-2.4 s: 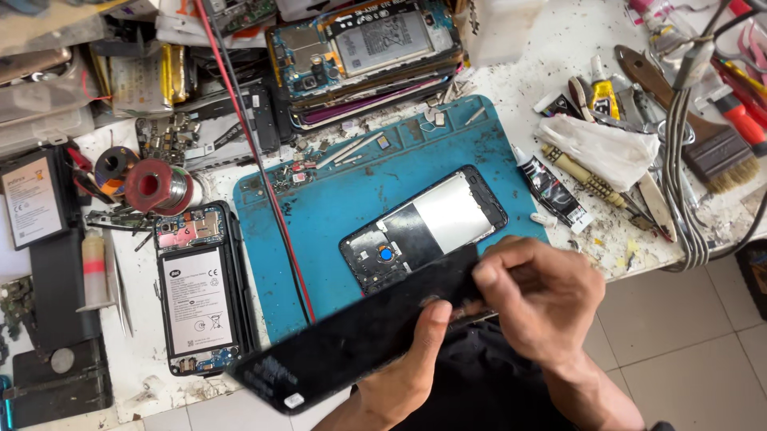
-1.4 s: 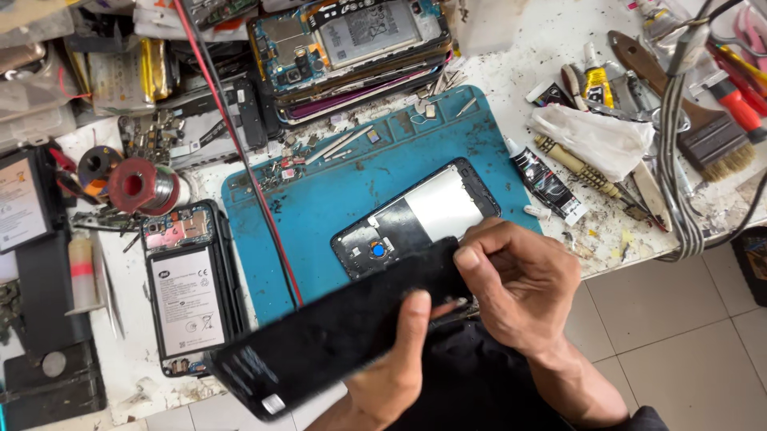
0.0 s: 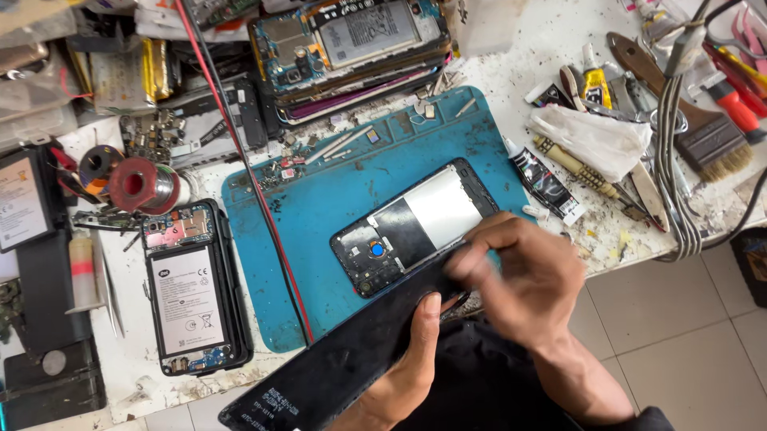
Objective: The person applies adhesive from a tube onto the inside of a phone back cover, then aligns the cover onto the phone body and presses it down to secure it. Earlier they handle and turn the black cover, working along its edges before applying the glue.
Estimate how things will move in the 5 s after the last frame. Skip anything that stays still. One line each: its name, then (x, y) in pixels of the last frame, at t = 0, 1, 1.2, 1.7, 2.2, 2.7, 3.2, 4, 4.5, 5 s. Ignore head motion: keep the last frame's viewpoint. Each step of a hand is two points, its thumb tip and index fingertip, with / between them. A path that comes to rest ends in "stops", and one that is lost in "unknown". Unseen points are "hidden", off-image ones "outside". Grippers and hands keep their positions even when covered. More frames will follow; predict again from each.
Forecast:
black phone back cover: (354, 351) (324, 333) (346, 337) (351, 352) (343, 345) (338, 344) (449, 290) (437, 304) (433, 302) (402, 310)
left hand: (431, 310)/(413, 282) (415, 299)/(407, 273) (427, 313)/(423, 285) (416, 319)/(408, 294) (431, 295)/(429, 269) (415, 290)/(412, 275) (387, 339)/(371, 274) (449, 325)/(436, 332) (446, 321)/(442, 311) (435, 318)/(433, 301)
right hand: (484, 231)/(479, 248) (472, 277)/(470, 254) (476, 267)/(491, 239) (466, 263)/(468, 263) (483, 249)/(471, 261) (464, 272)/(452, 264) (524, 211)/(527, 199) (501, 231)/(476, 230) (478, 247)/(480, 229) (469, 252)/(468, 245)

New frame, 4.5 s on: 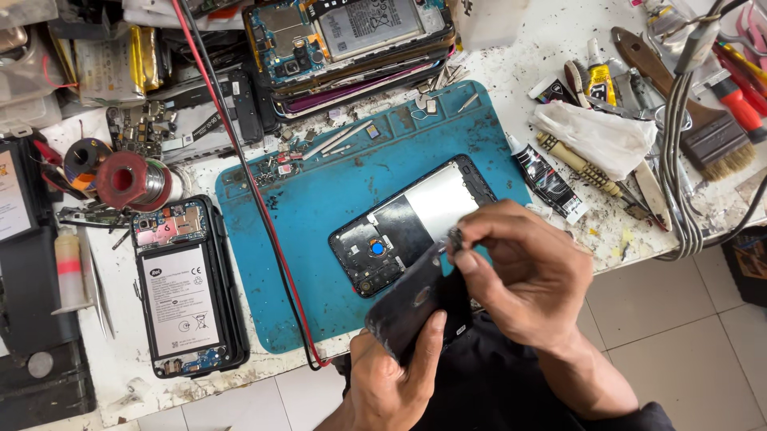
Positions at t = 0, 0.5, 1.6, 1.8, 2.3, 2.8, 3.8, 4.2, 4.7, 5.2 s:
black phone back cover: (422, 305) (389, 314) (406, 310) (431, 318) (444, 322) (446, 307) (425, 311) (456, 313) (412, 292) (391, 239)
left hand: (436, 325)/(431, 314) (424, 322)/(422, 305) (436, 322)/(431, 310) (457, 330)/(451, 317) (467, 337)/(461, 324) (450, 322)/(442, 295) (450, 319)/(443, 305) (452, 322)/(441, 284) (443, 291)/(446, 269) (429, 266)/(419, 277)
right hand: (469, 249)/(471, 230) (460, 254)/(459, 247) (460, 249)/(466, 248) (471, 227)/(472, 242) (496, 218)/(483, 241) (477, 235)/(487, 229) (537, 243)/(538, 226) (502, 248)/(513, 244) (564, 232)/(551, 261) (508, 248)/(504, 213)

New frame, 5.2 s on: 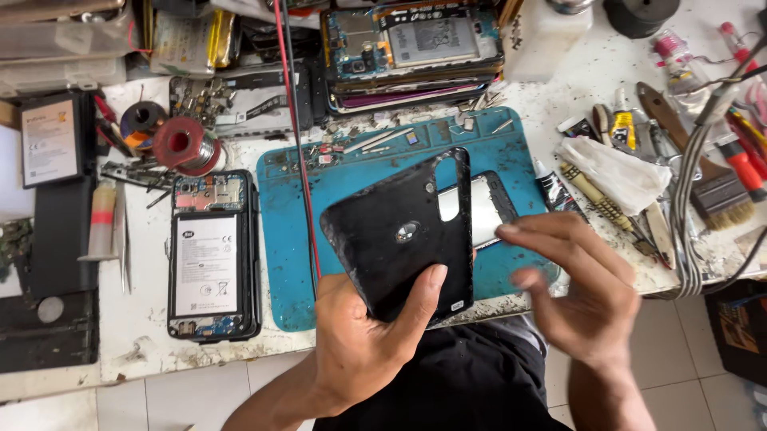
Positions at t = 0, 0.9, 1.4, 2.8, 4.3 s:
black phone back cover: (405, 243) (456, 246) (451, 247) (413, 231) (450, 232)
left hand: (439, 274)/(426, 285) (472, 281)/(454, 301) (467, 283)/(450, 299) (437, 261)/(427, 270) (469, 253)/(444, 274)
right hand: (514, 271)/(515, 236) (513, 233)/(512, 230) (510, 226)/(509, 225) (467, 259)/(469, 247) (488, 225)/(487, 231)

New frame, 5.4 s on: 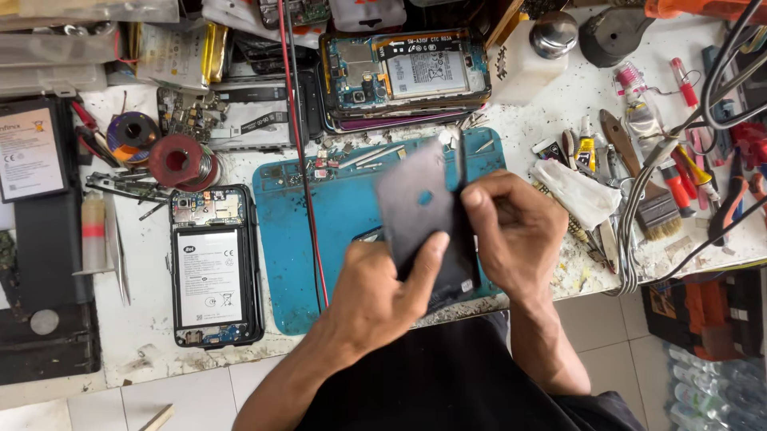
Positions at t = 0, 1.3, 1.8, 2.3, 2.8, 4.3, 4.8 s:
black phone back cover: (427, 220) (422, 234) (425, 266) (447, 274) (420, 242) (398, 219) (373, 211)
left hand: (440, 245)/(423, 269) (436, 259)/(417, 278) (434, 301)/(416, 306) (456, 304)/(431, 316) (433, 263)/(427, 268) (419, 241)/(408, 259) (401, 231)/(395, 243)
right hand: (471, 195)/(472, 201) (451, 200)/(456, 192) (578, 205)/(565, 214) (489, 240)/(488, 245) (461, 254)/(459, 240) (439, 215)/(440, 213) (471, 210)/(479, 195)

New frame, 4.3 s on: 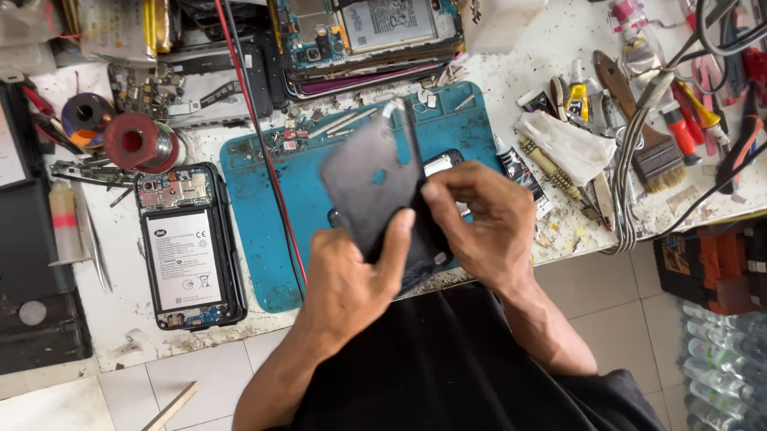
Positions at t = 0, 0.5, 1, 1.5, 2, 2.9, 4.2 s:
black phone back cover: (383, 199) (350, 192) (362, 193) (344, 179) (352, 178) (364, 188) (380, 195)
left hand: (407, 223)/(397, 243) (384, 214)/(379, 227) (397, 217)/(391, 226) (376, 201)/(376, 223) (383, 198)/(386, 221) (396, 208)/(393, 231) (406, 219)/(396, 243)
right hand: (431, 190)/(433, 188) (467, 183)/(475, 164) (440, 216)/(442, 221) (434, 225)/(432, 218) (447, 213)/(445, 214) (441, 207)/(444, 223) (451, 214)/(458, 214)

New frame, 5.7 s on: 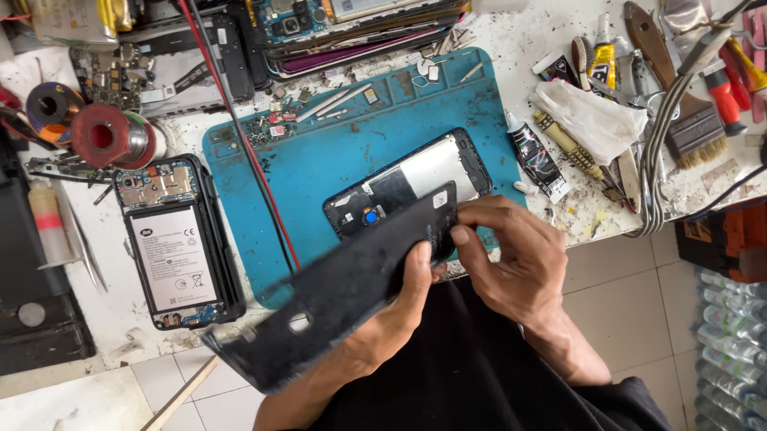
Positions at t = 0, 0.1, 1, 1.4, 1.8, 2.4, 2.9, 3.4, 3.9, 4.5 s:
black phone back cover: (342, 285) (369, 300) (379, 304) (373, 301) (348, 267) (353, 272) (368, 272) (343, 171) (351, 157) (348, 165)
left hand: (435, 262)/(429, 241) (444, 261)/(432, 238) (434, 241)/(426, 236) (430, 248)/(423, 236) (428, 281)/(427, 258) (439, 276)/(437, 255) (441, 286)/(443, 266) (418, 238)/(412, 238) (427, 240)/(416, 227) (434, 246)/(414, 227)
right hand: (464, 230)/(466, 222) (471, 218)/(472, 215) (467, 210)/(467, 208) (454, 211)/(457, 208) (486, 240)/(492, 244) (471, 228)/(477, 233) (491, 209)/(489, 217) (460, 230)/(466, 223) (455, 221)/(462, 223) (452, 206)/(451, 216)

